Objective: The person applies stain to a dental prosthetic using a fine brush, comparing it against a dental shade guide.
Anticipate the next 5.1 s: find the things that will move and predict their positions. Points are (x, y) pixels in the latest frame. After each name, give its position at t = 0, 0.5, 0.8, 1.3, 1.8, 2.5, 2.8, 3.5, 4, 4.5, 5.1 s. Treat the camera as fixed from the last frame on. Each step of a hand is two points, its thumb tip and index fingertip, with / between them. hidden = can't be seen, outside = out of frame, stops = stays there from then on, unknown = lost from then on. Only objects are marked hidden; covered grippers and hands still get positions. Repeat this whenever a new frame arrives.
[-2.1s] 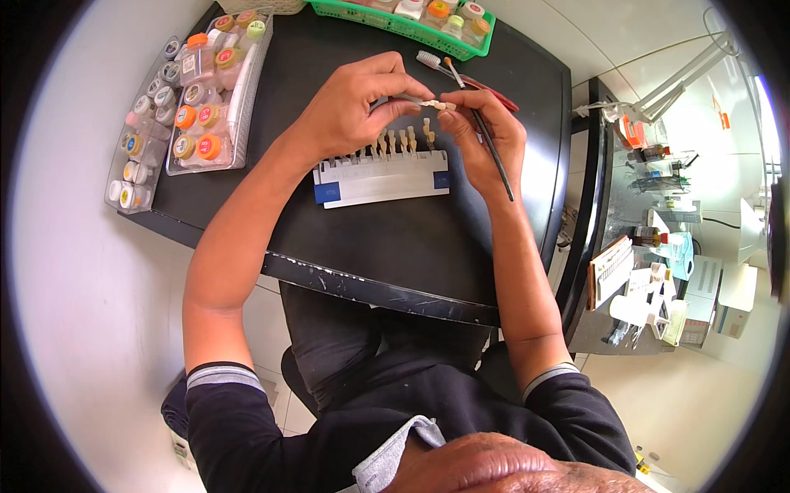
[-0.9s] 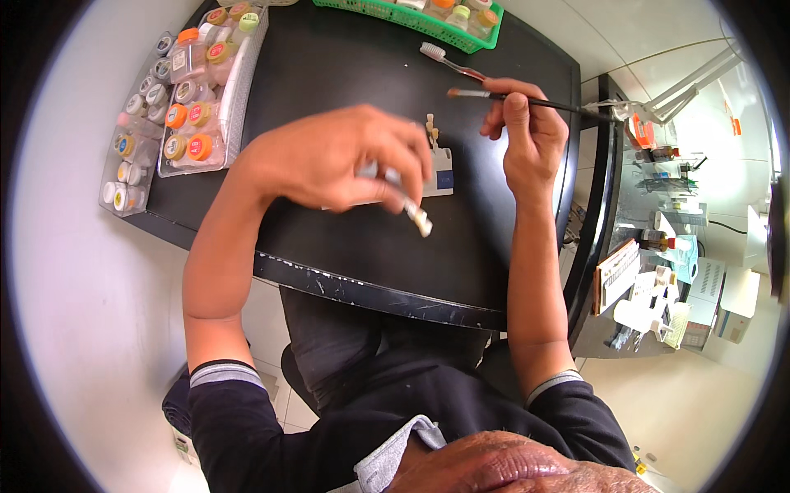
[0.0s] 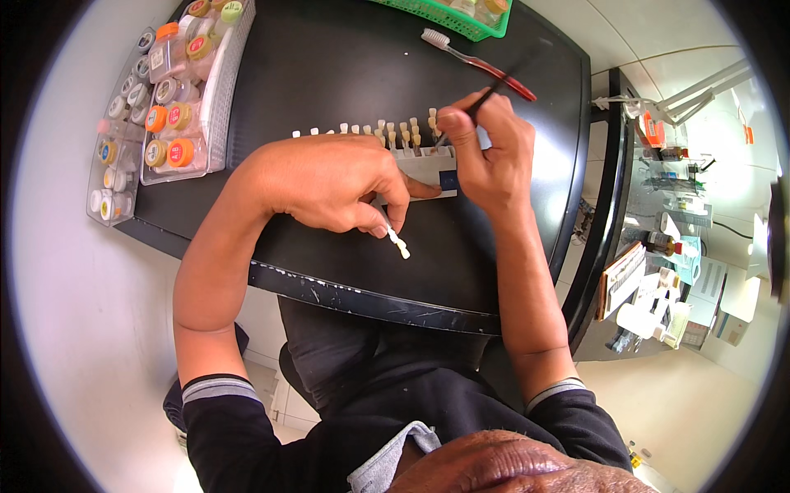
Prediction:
fine black-handled brush: (486, 95) (473, 95) (496, 98) (474, 96) (521, 89) (551, 97) (546, 96) (446, 120) (437, 110) (442, 111) (447, 116)
dental shade guide holder: (422, 166) (422, 166) (422, 166) (422, 166) (422, 166) (410, 178) (395, 173) (375, 173) (374, 173) (376, 171) (380, 167)
tooth shade tab cluster: (395, 238) (395, 237) (395, 237) (395, 236) (436, 97) (491, 82) (485, 88) (420, 141) stops
right hand: (433, 114)/(441, 119) (426, 116)/(433, 118) (436, 112)/(442, 117) (436, 112)/(443, 119) (477, 94)/(470, 78) (503, 83)/(520, 79) (500, 86)/(508, 77) (426, 133)/(439, 108) (424, 133)/(435, 111) (432, 126)/(439, 113) (434, 123)/(440, 110)

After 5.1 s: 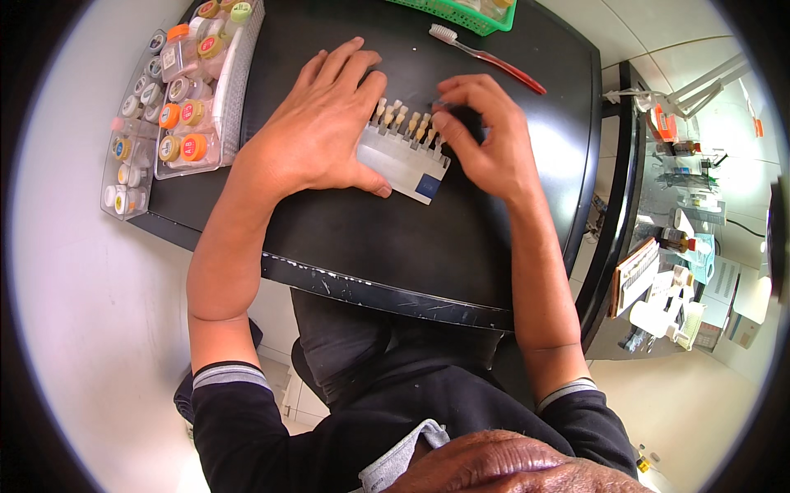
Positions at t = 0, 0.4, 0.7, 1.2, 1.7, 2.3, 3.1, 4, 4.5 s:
fine black-handled brush: (457, 108) (487, 102) (472, 103) (511, 99) (523, 109) (518, 110) (520, 107) (522, 106) (521, 122)
dental shade guide holder: (390, 160) (397, 159) (396, 159) (397, 158) (414, 171) stops
tooth shade tab cluster: (439, 141) (443, 131) (442, 132) (470, 110) (463, 88) (472, 94) (467, 92) (459, 86) (461, 93)
left hand: (374, 174)/(373, 91) (385, 161)/(394, 77) (384, 162)/(398, 73) (389, 165)/(398, 69) (434, 112)/(442, 86) (430, 103)/(447, 85) (440, 110)/(438, 94) (430, 101)/(428, 87) (433, 101)/(440, 82)
right hand: (444, 116)/(449, 103) (444, 136)/(448, 123) (435, 147)/(439, 127) (460, 106)/(466, 87) (458, 95)/(479, 68) (448, 108)/(468, 86) (448, 106)/(458, 94) (448, 102)/(459, 78) (455, 105)/(466, 86)

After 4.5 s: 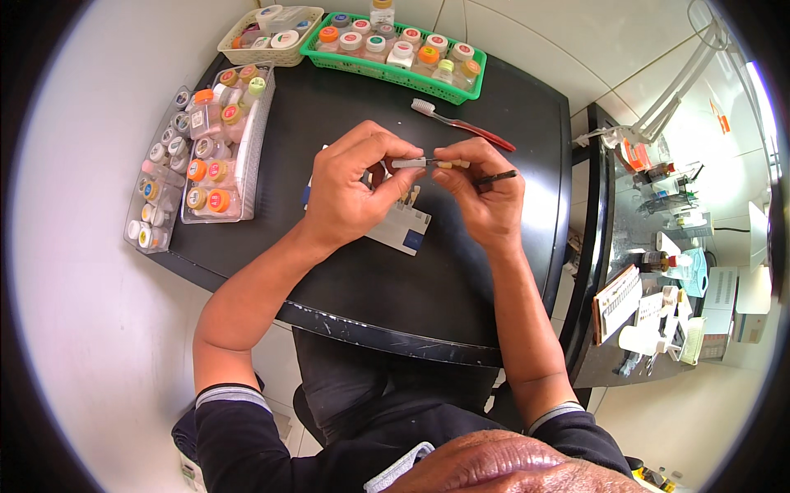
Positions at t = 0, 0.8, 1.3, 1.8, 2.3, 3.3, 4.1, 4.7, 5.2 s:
fine black-handled brush: (486, 180) (497, 175) (494, 176) (489, 180) (490, 177) (495, 172) (487, 167) stops
right hand: (432, 172)/(439, 155) (450, 162)/(453, 148) (444, 164)/(447, 151) (438, 167)/(439, 154) (440, 164)/(437, 157) (441, 160)/(449, 136) (434, 165)/(441, 156) (437, 162)/(446, 156) (434, 163)/(440, 152)

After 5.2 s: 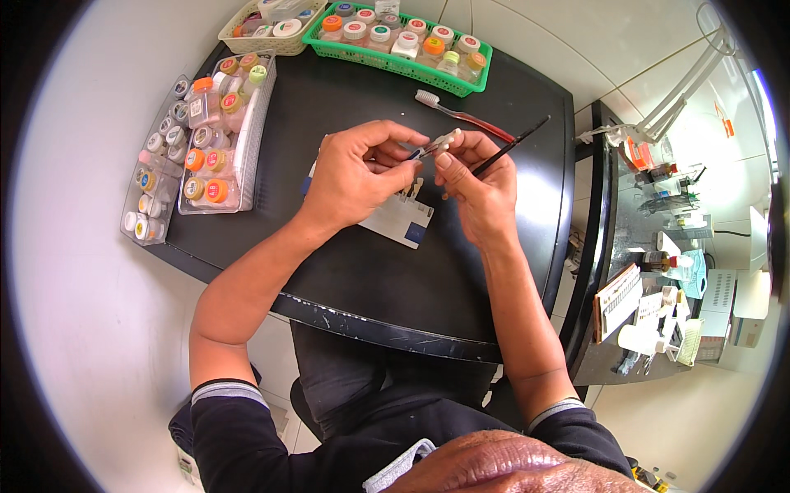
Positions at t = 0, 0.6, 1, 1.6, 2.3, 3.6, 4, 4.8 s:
left hand: (415, 168)/(422, 140) (418, 165)/(419, 143) (420, 167)/(421, 150) (422, 169)/(419, 158) (427, 172)/(423, 164) (422, 164)/(419, 152) (418, 156)/(426, 149) (420, 156)/(425, 154)
right hand: (439, 155)/(444, 144) (449, 150)/(445, 138) (464, 139)/(447, 133) (460, 144)/(447, 145) (470, 136)/(452, 153) (480, 138)/(460, 143) (481, 136)/(460, 136) (437, 153)/(433, 142)

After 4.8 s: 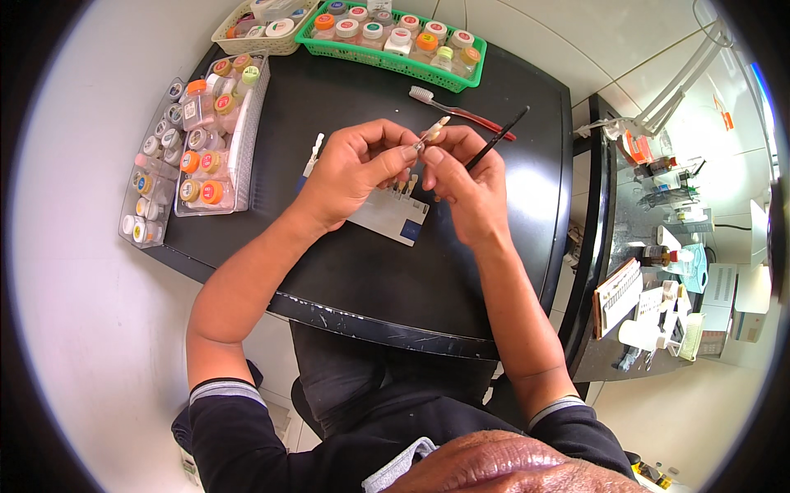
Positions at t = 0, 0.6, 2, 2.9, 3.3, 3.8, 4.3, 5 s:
fine black-handled brush: (484, 152) (489, 156) (507, 166) (519, 160) (520, 163) (527, 173) (519, 167) (501, 146)
tooth shade tab cluster: (431, 133) (440, 143) (419, 138) (418, 146) (419, 145) (427, 138) (426, 140) (435, 145)
right hand: (430, 150)/(426, 138) (431, 150)/(429, 148) (480, 140)/(466, 145) (498, 131)/(479, 139) (493, 133)/(476, 139) (513, 142)/(486, 148) (490, 139)/(478, 148) (450, 147)/(442, 126)

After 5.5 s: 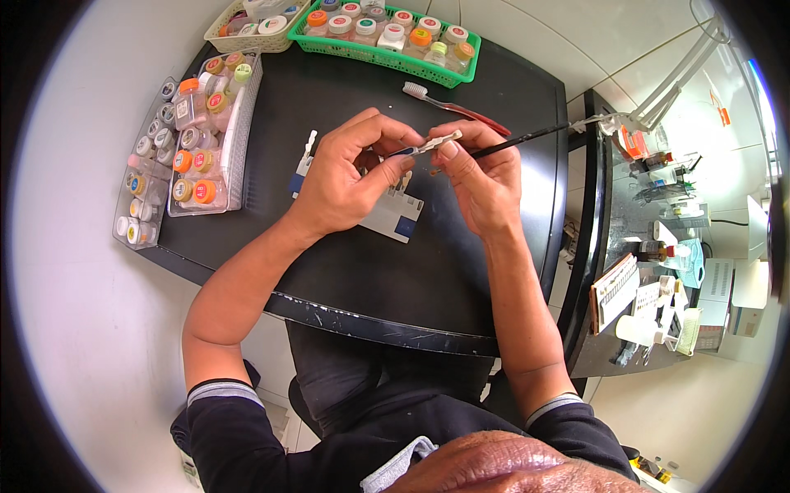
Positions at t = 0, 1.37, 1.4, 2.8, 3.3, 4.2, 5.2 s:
fine black-handled brush: (499, 148) (507, 150) (507, 150) (498, 145) (498, 145) (517, 135) (492, 141)
tooth shade tab cluster: (432, 144) (431, 143) (431, 143) (430, 138) (430, 138) (448, 152) (440, 169)
left hand: (408, 161)/(416, 145) (404, 159)/(416, 143) (404, 159)/(416, 143) (407, 155)/(418, 137) (407, 155)/(415, 140) (399, 136)/(393, 112) (366, 206)/(384, 101)
right hand: (443, 146)/(434, 132) (443, 146)/(448, 131) (443, 146)/(448, 131) (436, 142)/(445, 129) (435, 143)/(443, 129) (471, 126)/(471, 119) (479, 121)/(464, 147)

